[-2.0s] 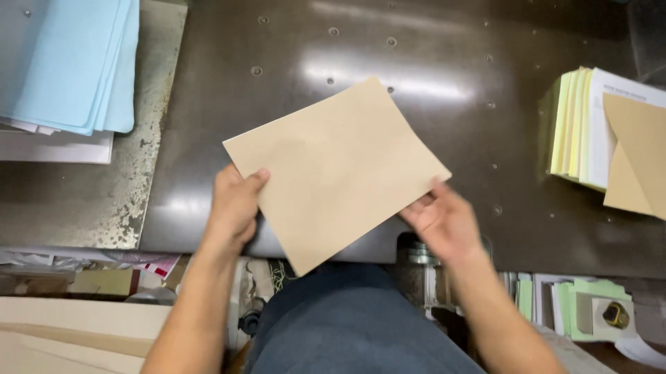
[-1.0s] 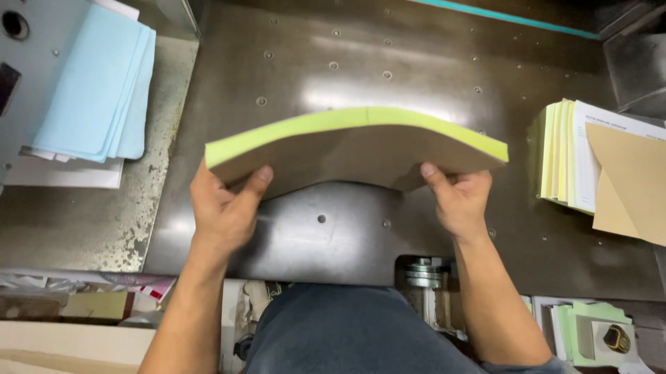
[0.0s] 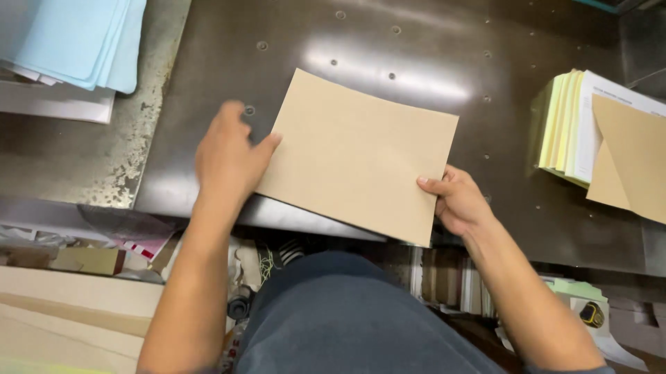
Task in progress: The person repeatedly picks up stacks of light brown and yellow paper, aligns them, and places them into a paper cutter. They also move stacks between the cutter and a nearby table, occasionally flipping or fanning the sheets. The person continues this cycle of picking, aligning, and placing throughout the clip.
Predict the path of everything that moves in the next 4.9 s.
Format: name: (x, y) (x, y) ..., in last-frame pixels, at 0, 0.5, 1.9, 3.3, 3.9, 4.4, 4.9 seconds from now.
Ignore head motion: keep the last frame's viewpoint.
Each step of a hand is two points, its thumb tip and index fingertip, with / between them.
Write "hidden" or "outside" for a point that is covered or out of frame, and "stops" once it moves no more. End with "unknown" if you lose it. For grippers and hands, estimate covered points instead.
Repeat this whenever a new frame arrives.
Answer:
brown-covered yellow paper stack: (359, 156) (342, 183) outside outside stops
yellow paper stack with creased tan cover: (628, 154) (628, 154) (628, 154) (628, 154) (628, 154) (609, 139) (654, 98)
left hand: (278, 142)/(248, 117) (354, 261)/(353, 250) (240, 20)/(230, 11) (454, 63)/(459, 48) (544, 163)/(546, 160) (551, 168)/(558, 160) (551, 163)/(550, 157)
right hand: (421, 179)/(413, 168) (414, 235)/(407, 225) outside (600, 201)/(613, 182) (599, 180)/(613, 158) (606, 172)/(610, 156) outside

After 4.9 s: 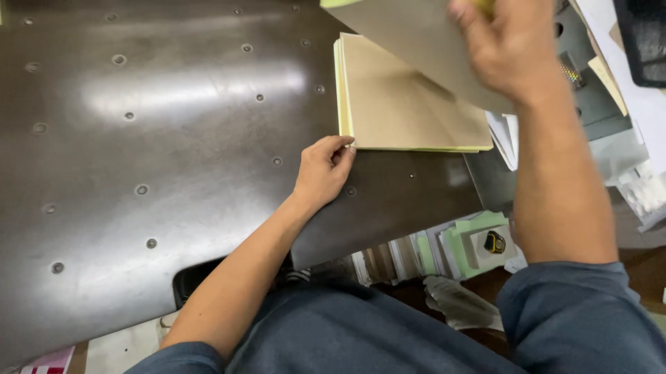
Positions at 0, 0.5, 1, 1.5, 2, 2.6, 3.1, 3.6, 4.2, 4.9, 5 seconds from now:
yellow paper stack with creased tan cover: (427, 42) (243, 149) (200, 192) (216, 182) (186, 185) (179, 198) (151, 155) (142, 173) (164, 193) (110, 128) (95, 111)
left hand: (349, 146)/(350, 138) outside/(57, 137) (53, 255)/(20, 229) (39, 230)/(0, 203) outside outside outside outside outside outside outside
right hand: (458, 18)/(470, 12) (222, 27)/(216, 54) (252, 174)/(256, 162) (246, 181)/(262, 152) (227, 171)/(244, 147) (181, 192)/(186, 175) (180, 177)/(190, 160) (130, 179)/(160, 133) (172, 151)/(176, 145) (133, 147)/(138, 129) (139, 168)/(147, 147)

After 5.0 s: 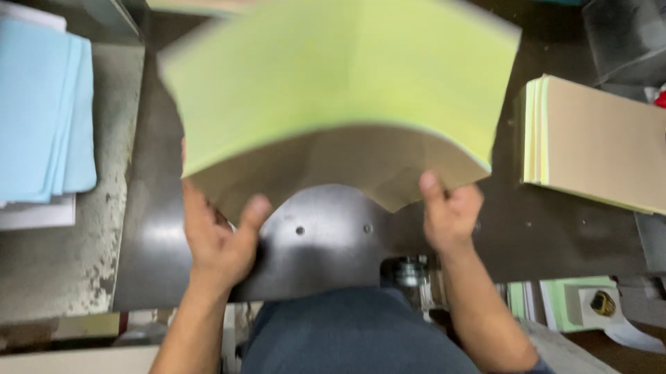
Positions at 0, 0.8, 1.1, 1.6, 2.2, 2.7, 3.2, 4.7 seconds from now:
yellow paper stack with creased tan cover: (341, 114) (344, 183) (347, 197) (317, 178) (325, 189) (341, 179) (347, 197) (365, 146)
left hand: (243, 185)/(228, 159) (261, 203)/(239, 173) (269, 221)/(245, 189) (293, 227)/(290, 220) (299, 140)/(298, 122) (299, 136)/(298, 136) (295, 153)/(286, 148) (280, 176)/(275, 150)
right hand: (426, 175)/(425, 158) (422, 195)/(429, 165) (421, 209)/(430, 180) (396, 148)/(404, 129) (373, 133)/(373, 114) (390, 131)/(384, 122) (385, 150)/(389, 136) (411, 183)/(419, 159)

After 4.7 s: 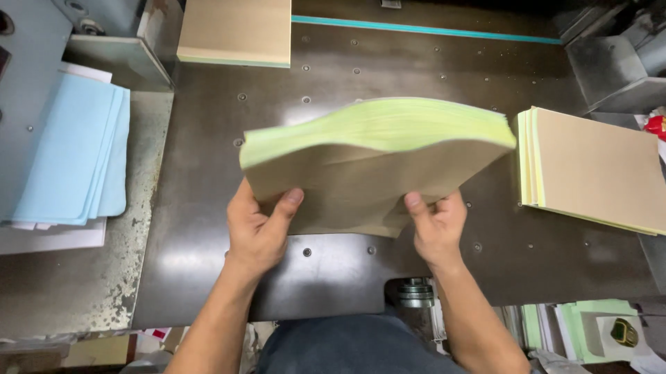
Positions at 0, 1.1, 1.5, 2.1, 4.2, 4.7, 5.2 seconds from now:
yellow paper stack with creased tan cover: (369, 171) (372, 186) (330, 216) (314, 206) (311, 209) (330, 192) (324, 175)
left hand: (295, 199)/(290, 176) (302, 209)/(294, 185) (256, 163)/(267, 185) (238, 213)/(246, 203) (243, 255)/(229, 228) (335, 210)/(336, 177) (236, 196)/(221, 170)
right hand: (412, 205)/(420, 183) (409, 220)/(406, 205) (380, 225)/(368, 213) (416, 183)/(392, 190) unknown

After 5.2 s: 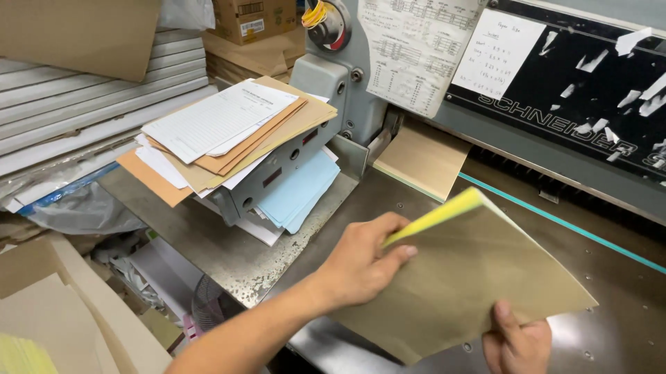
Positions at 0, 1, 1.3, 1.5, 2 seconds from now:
yellow paper stack with creased tan cover: (463, 278) (462, 296) (446, 289) (425, 314) (419, 365)
left hand: (413, 253)/(411, 233) (381, 294)/(382, 274) (381, 287)/(384, 269) (380, 290)/(382, 283) (357, 363)/(366, 353)
right hand: (506, 305)/(516, 273) (474, 334)/(484, 316) (471, 341)/(474, 318) (465, 350)/(457, 332) outside

